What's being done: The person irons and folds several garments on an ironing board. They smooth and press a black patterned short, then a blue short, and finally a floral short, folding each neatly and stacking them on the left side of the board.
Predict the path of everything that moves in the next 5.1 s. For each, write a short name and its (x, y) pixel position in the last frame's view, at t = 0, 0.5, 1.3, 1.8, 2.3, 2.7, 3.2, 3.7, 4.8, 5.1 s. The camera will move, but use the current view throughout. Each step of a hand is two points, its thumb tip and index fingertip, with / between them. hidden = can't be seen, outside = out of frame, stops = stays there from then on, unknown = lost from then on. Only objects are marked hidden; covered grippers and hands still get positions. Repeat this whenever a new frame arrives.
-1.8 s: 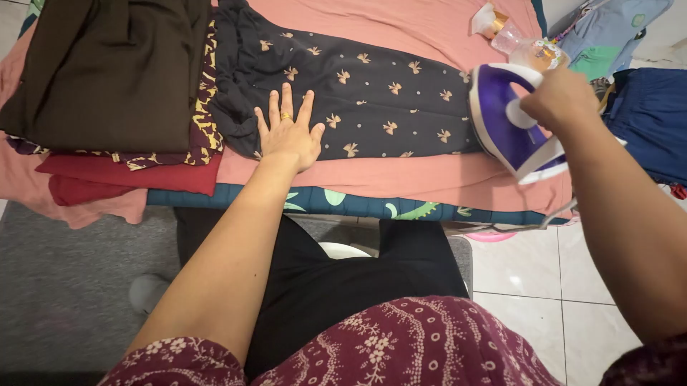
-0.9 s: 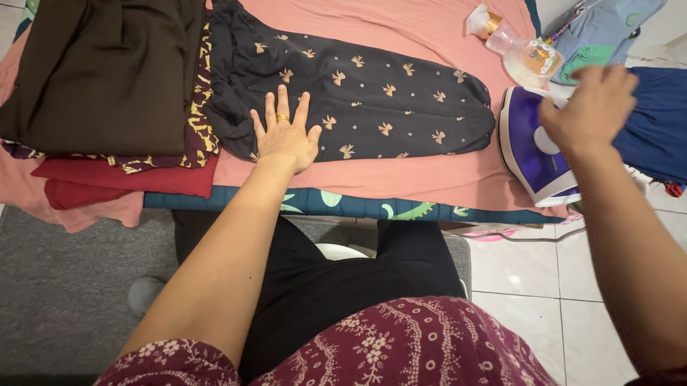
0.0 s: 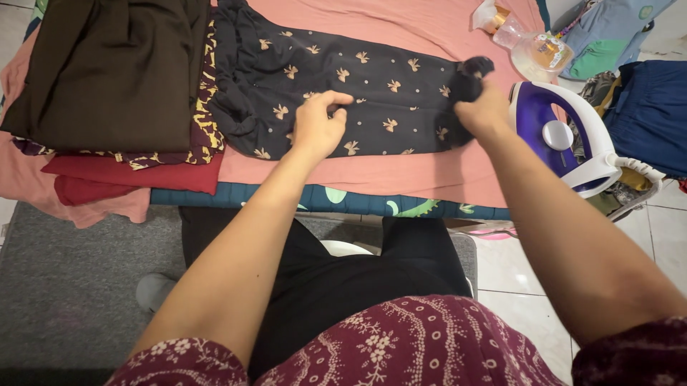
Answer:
black bow-patterned pants: (349, 94) (319, 90) (340, 100) (377, 114) (375, 113) (374, 113) (377, 108) (373, 109) (380, 110) (382, 111)
left hand: (341, 113)/(346, 101) (346, 87)/(356, 101) (322, 98)/(332, 100) (313, 105)/(306, 87) (307, 90)/(296, 89) (297, 106)/(286, 99) (324, 71)/(306, 52) (325, 91)/(326, 49) (337, 66)/(304, 12) (326, 127)/(304, 63)
right hand: (460, 107)/(473, 89) (359, 99)/(378, 77) (429, 113)/(431, 107) (468, 144)/(492, 136) (455, 125)/(435, 105) (437, 127)/(415, 104) (427, 133)/(410, 112) (436, 126)/(419, 103) (424, 140)/(411, 112) (427, 131)/(421, 97)

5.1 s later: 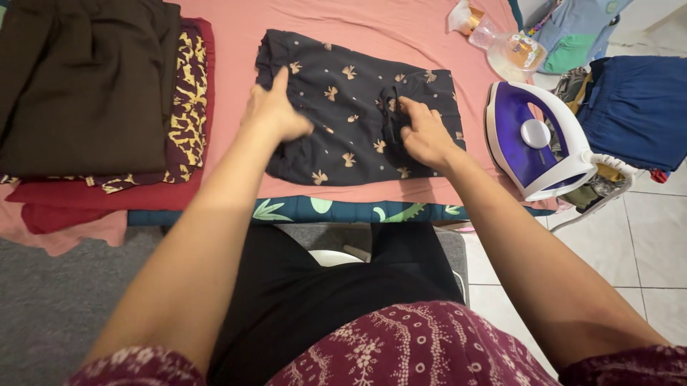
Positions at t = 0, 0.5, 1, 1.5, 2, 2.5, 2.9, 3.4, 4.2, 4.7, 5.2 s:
purple and white iron: (538, 137) (531, 136) (531, 133) (468, 135) (442, 96) (441, 126) (446, 153) (440, 98) (447, 162) (459, 112) (455, 102)
left hand: (304, 134)/(278, 70) (282, 123)/(256, 88) (288, 131)/(254, 100) (288, 131)/(246, 86) (283, 130)/(240, 88) (284, 128)/(239, 86) (283, 126)/(239, 83) (285, 128)/(240, 85) (284, 128)/(238, 84) (284, 128)/(238, 84) (282, 129)/(238, 76)
right hand: (406, 132)/(398, 98) (532, 112)/(564, 92) (531, 105)/(546, 119) (466, 112)/(477, 114) (440, 62)/(459, 67) (441, 94)/(459, 94) (445, 128)/(465, 119) (435, 63)/(460, 65) (446, 140)/(468, 130) (457, 80)/(485, 75) (450, 67)/(475, 82)

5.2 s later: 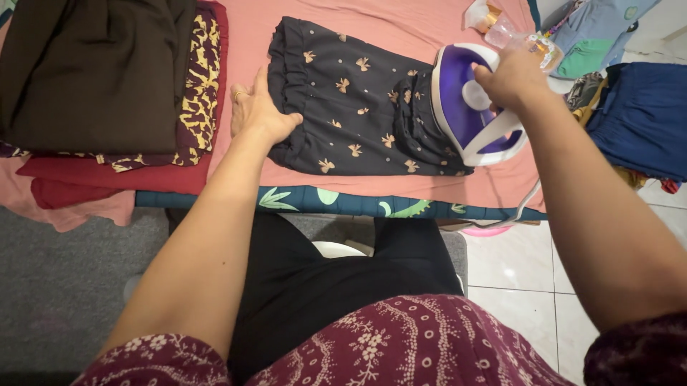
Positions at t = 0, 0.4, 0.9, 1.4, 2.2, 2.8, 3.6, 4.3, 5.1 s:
purple and white iron: (477, 102) (461, 138) (434, 145) (378, 150) (374, 148) (356, 93) (354, 162) (346, 124) (482, 135)
left hand: (299, 121)/(259, 66) (309, 132)/(287, 125) (285, 133)/(274, 136) (286, 135)/(272, 143) (300, 108)/(280, 108) (292, 113)/(279, 116) stops
right hand: (472, 67)/(496, 83) (471, 132)/(475, 106) (444, 142)/(443, 116) (386, 142)/(385, 114) (377, 134)/(392, 129) (360, 68)/(371, 67) (349, 144)/(372, 134) (338, 97)/(360, 83) (493, 133)/(501, 117)

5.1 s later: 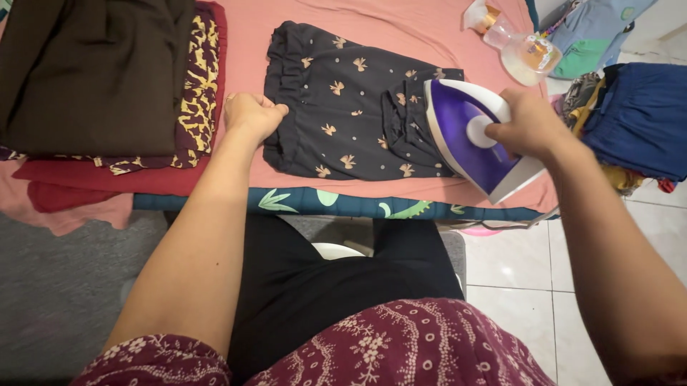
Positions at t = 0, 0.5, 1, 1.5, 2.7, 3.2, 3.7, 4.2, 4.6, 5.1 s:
purple and white iron: (479, 135) (473, 97) (505, 114) (523, 129) stops
black bow-patterned pants: (363, 108) (363, 108) (366, 108) (365, 106) (362, 112) (377, 117) (373, 118) (399, 89) (421, 101) (387, 80)
left hand: (285, 110)/(274, 117) (286, 116)/(271, 119) (291, 118)/(254, 93) (289, 108)/(284, 102) (395, 136)/(383, 99) (337, 103)/(333, 92) (349, 126)/(332, 128) (379, 76)/(386, 83) (376, 83)/(391, 104) (323, 64)/(325, 61)
right hand: (489, 133)/(497, 118) (484, 82)/(495, 71) (521, 104)/(529, 96) (513, 98)/(543, 65) (405, 86)/(377, 92) (419, 106)/(429, 88) (399, 135)/(405, 145) (437, 146)/(375, 136) (454, 120)/(444, 107) (455, 93)/(448, 85)

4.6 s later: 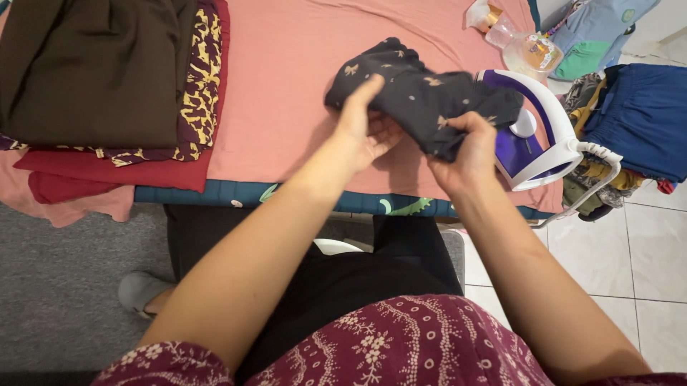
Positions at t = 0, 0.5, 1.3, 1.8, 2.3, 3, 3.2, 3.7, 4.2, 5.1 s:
purple and white iron: (526, 129) (526, 129) (526, 129) (526, 129) (526, 129) (526, 129) (526, 129) (515, 132) (439, 81) (339, 130)
black bow-patterned pants: (421, 96) (387, 76) (358, 87) (358, 92) (360, 94) (362, 95) (364, 94) (352, 95) stops
left hand: (376, 78)/(391, 100) (323, 59)/(326, 56) (298, 111)/(278, 88) (289, 131)/(281, 130) (301, 137)/(287, 138) (290, 137)/(278, 139) (294, 136)/(281, 139) (292, 140)/(281, 142) (296, 139)/(285, 141) (285, 132)/(278, 139)
right hand: (453, 116)/(443, 103) (454, 89)/(448, 81) (423, 123)/(434, 116) (426, 148)/(428, 149) (421, 142)/(427, 143) (432, 142)/(439, 147) (469, 120)/(482, 113) (519, 122)/(532, 107) (446, 65)/(455, 52) (356, 120)/(346, 105)

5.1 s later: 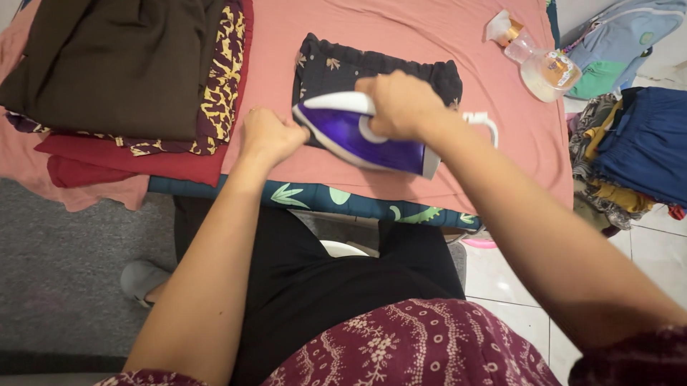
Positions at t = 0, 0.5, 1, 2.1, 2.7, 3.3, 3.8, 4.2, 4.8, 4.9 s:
purple and white iron: (367, 131) (353, 127) (357, 88) (450, 120) (452, 141) (422, 135) (370, 99) (364, 126) (383, 109) (400, 107)
left hand: (302, 130)/(294, 136) (256, 109)/(263, 116) (273, 109)/(272, 118) (349, 127)/(333, 86) (321, 129)/(320, 113) (308, 137)/(302, 140) (306, 143)/(300, 146) (293, 114)/(289, 125) (331, 96)/(317, 69) (339, 104)/(326, 72)
right hand: (374, 121)/(365, 106) (360, 112)/(356, 97) (371, 73)/(360, 54) (466, 108)/(465, 89) (468, 134)/(462, 119) (422, 125)/(428, 115) (356, 79)/(369, 61) (353, 115)/(360, 95) (377, 92)/(401, 75) (393, 85)/(418, 69)

